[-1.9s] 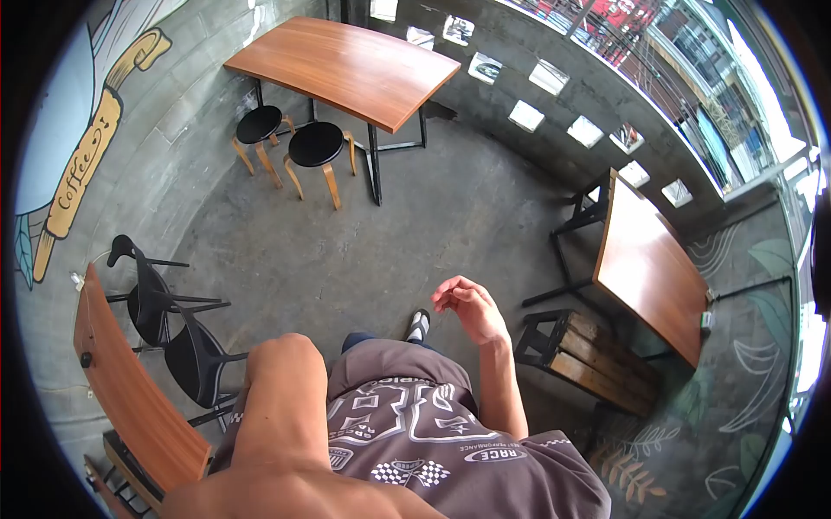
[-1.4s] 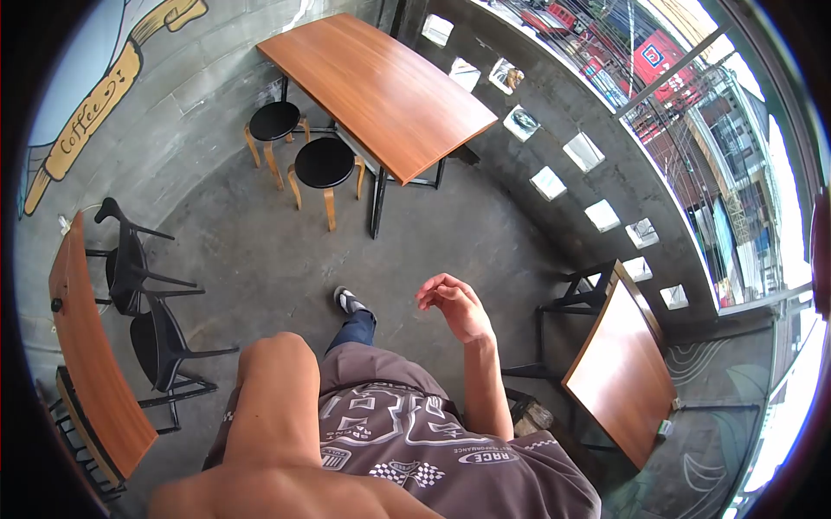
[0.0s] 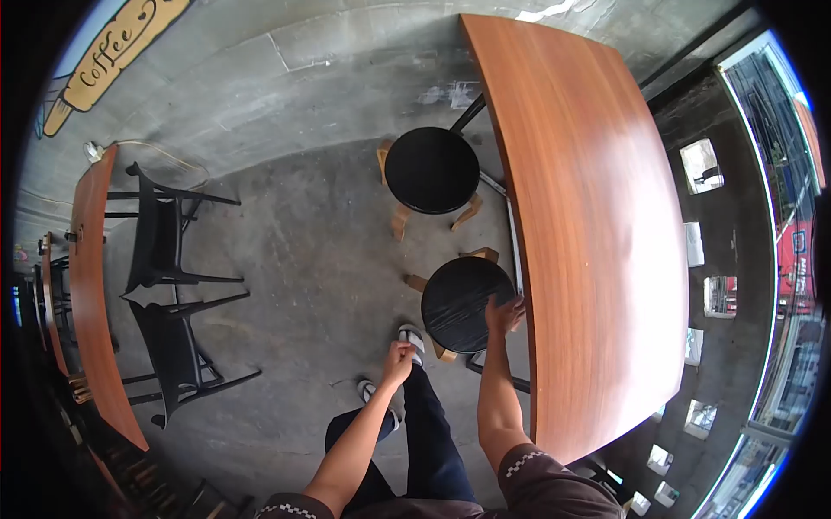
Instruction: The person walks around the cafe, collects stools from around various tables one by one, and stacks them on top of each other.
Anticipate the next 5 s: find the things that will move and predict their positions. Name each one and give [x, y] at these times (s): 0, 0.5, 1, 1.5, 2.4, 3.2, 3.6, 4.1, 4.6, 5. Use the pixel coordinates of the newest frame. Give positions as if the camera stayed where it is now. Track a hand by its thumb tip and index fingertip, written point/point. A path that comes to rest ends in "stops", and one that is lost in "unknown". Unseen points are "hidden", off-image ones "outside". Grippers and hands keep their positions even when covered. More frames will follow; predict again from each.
round black stool with wooden legs: [467, 305] [458, 309] [323, 405] outside outside hidden hidden hidden hidden hidden
left hand: [412, 349]/[407, 347] [423, 322]/[417, 325] [271, 441]/[283, 437] outside unknown
right hand: [494, 297]/[517, 297] [490, 288]/[504, 294] [338, 369]/[351, 357] outside unknown

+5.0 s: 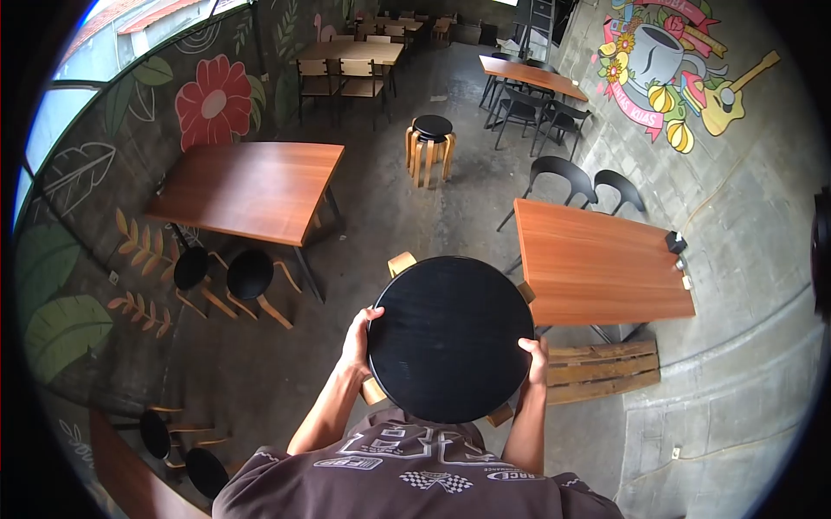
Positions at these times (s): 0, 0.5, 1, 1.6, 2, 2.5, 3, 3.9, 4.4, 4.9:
round black stool with wooden legs: [451, 339] [448, 165] [457, 105] [478, 80] [490, 73] [477, 74] [459, 79] stops
left hand: [378, 308]/[392, 312] [401, 150]/[410, 158] [428, 93]/[429, 98] [456, 71]/[457, 73] [471, 68]/[472, 71] [469, 74]/[469, 78] [459, 85]/[458, 90] [445, 75]/[443, 79] [439, 76]/[439, 80] [446, 76]/[446, 81]
right hand: [524, 338]/[518, 329] [495, 159]/[489, 163] [490, 105]/[487, 109] [503, 81]/[500, 85] [508, 71]/[507, 74] [483, 68]/[487, 69] [458, 68]/[459, 69] [450, 69]/[453, 71] [453, 76]/[455, 78] [459, 75]/[461, 77]

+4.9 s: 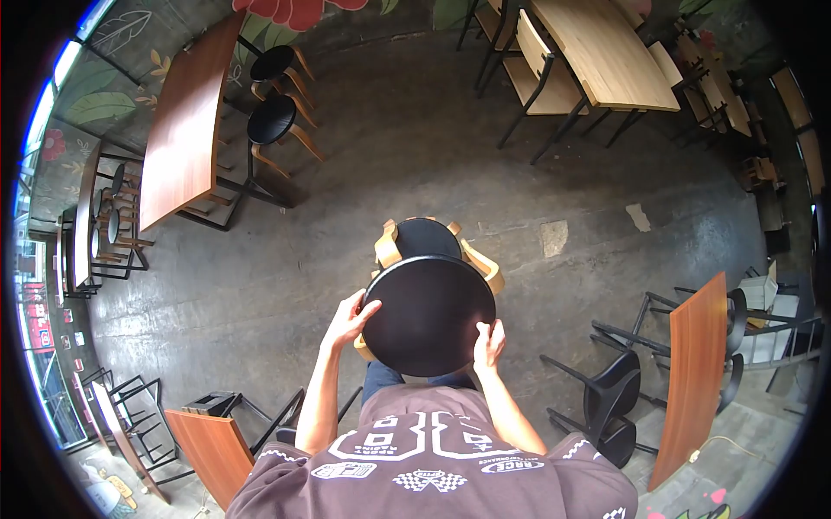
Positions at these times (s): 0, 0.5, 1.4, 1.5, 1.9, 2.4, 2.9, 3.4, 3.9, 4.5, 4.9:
round black stool with wooden legs: [427, 317] [405, 311] [375, 305] [372, 306] [383, 303] [392, 299] [409, 314] [401, 297] [399, 274] [408, 254] [412, 255]
left hand: [380, 304]/[374, 305] [353, 323]/[357, 315] [360, 352]/[364, 341] [363, 356]/[368, 345] [396, 358]/[405, 352] [420, 356]/[438, 356] [396, 369]/[403, 357] [355, 300]/[362, 296] [358, 264]/[355, 275] [382, 236]/[374, 243] [386, 243]/[378, 247]
right hand: [482, 322]/[487, 327] [462, 286]/[477, 286] [404, 260]/[415, 248] [398, 259]/[408, 246] [378, 258]/[387, 241] [375, 252]/[382, 234] [451, 249]/[461, 242] [476, 274]/[479, 282] [467, 267]/[470, 274] [449, 256]/[460, 266] [448, 264]/[457, 267]

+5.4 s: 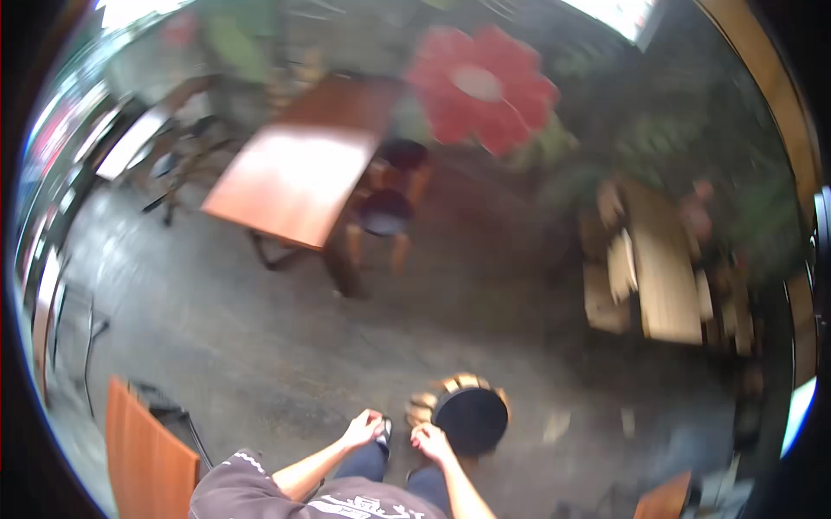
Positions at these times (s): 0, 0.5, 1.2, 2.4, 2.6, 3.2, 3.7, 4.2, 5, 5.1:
left hand: [389, 417]/[389, 416] [195, 447]/[198, 440] [90, 318]/[94, 316] [67, 210]/[70, 209] [61, 209]/[63, 208] [50, 201]/[52, 200] [44, 205]/[45, 205] [35, 215]/[36, 214] unknown
right hand: [426, 432]/[424, 435] [219, 422]/[215, 418] [119, 277]/[120, 280] [89, 190]/[89, 193] [75, 183]/[75, 186] [62, 185]/[62, 187] [58, 189]/[58, 191] [40, 195]/[40, 198] unknown

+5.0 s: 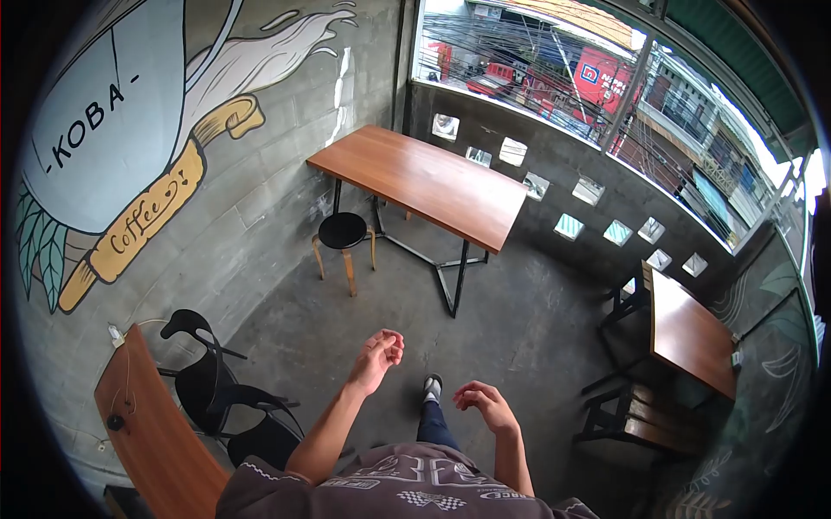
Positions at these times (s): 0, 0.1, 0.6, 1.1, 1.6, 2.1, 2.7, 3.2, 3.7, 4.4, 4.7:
round black wood-grain stool with wooden legs: [343, 231] [343, 231] [343, 231] [343, 231] [343, 231] [342, 233] [319, 248] [299, 259] [369, 303] [475, 380] [507, 483]
left hand: [391, 338]/[397, 339] [388, 322]/[393, 323] [368, 230]/[372, 231] [349, 150]/[353, 152] [313, 168]/[317, 169] [342, 217]/[345, 217] [349, 224]/[350, 224] [372, 250]/[369, 250] [428, 325]/[418, 335] [551, 334]/[542, 361] [593, 450]/[578, 471]
right hand: [468, 391]/[458, 393] [468, 367]/[458, 370] [427, 209]/[422, 215] [384, 161]/[380, 167] [345, 185]/[348, 190] [344, 217]/[356, 213] [318, 224]/[323, 231] [301, 232]/[298, 235] [342, 262]/[339, 272] [427, 372]/[441, 393] [461, 518]/outside

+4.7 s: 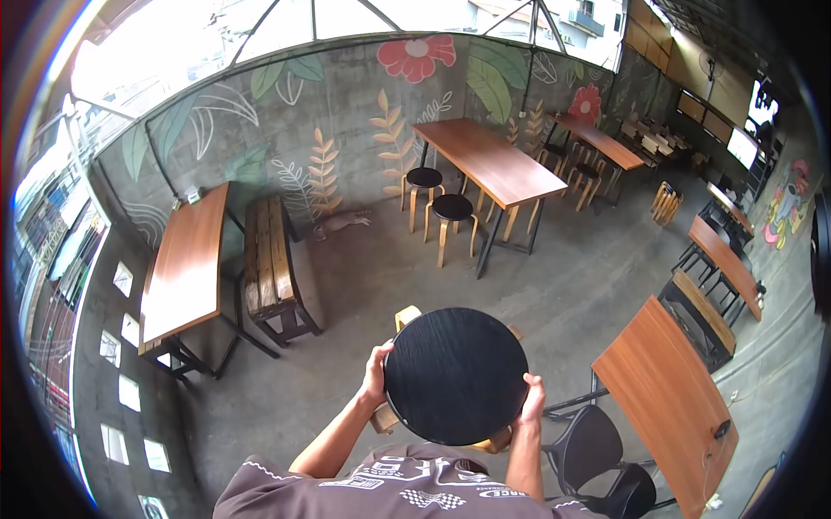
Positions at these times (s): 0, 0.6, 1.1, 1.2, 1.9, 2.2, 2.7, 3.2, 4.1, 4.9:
round black wood-grain stool with wooden legs: [456, 376] [529, 243] [576, 214] [583, 215] [634, 198] [653, 197] [671, 191] [678, 175] [688, 170] [690, 167]
left hand: [388, 345]/[410, 339] [495, 202]/[505, 207] [559, 176]/[565, 183] [568, 178]/[573, 185] [622, 172]/[621, 177] [642, 175]/[639, 179] [664, 171]/[661, 174] [673, 160]/[671, 161] [686, 158]/[684, 159] [687, 158]/[685, 160]
right hand: [528, 375]/[513, 363] [579, 241]/[572, 235] [609, 219]/[609, 219] [615, 218]/[615, 218] [658, 196]/[658, 201] [672, 192]/[672, 194] [686, 189]/[686, 191] [692, 175]/[691, 177] [698, 171]/[698, 172] [698, 164]/[698, 167]

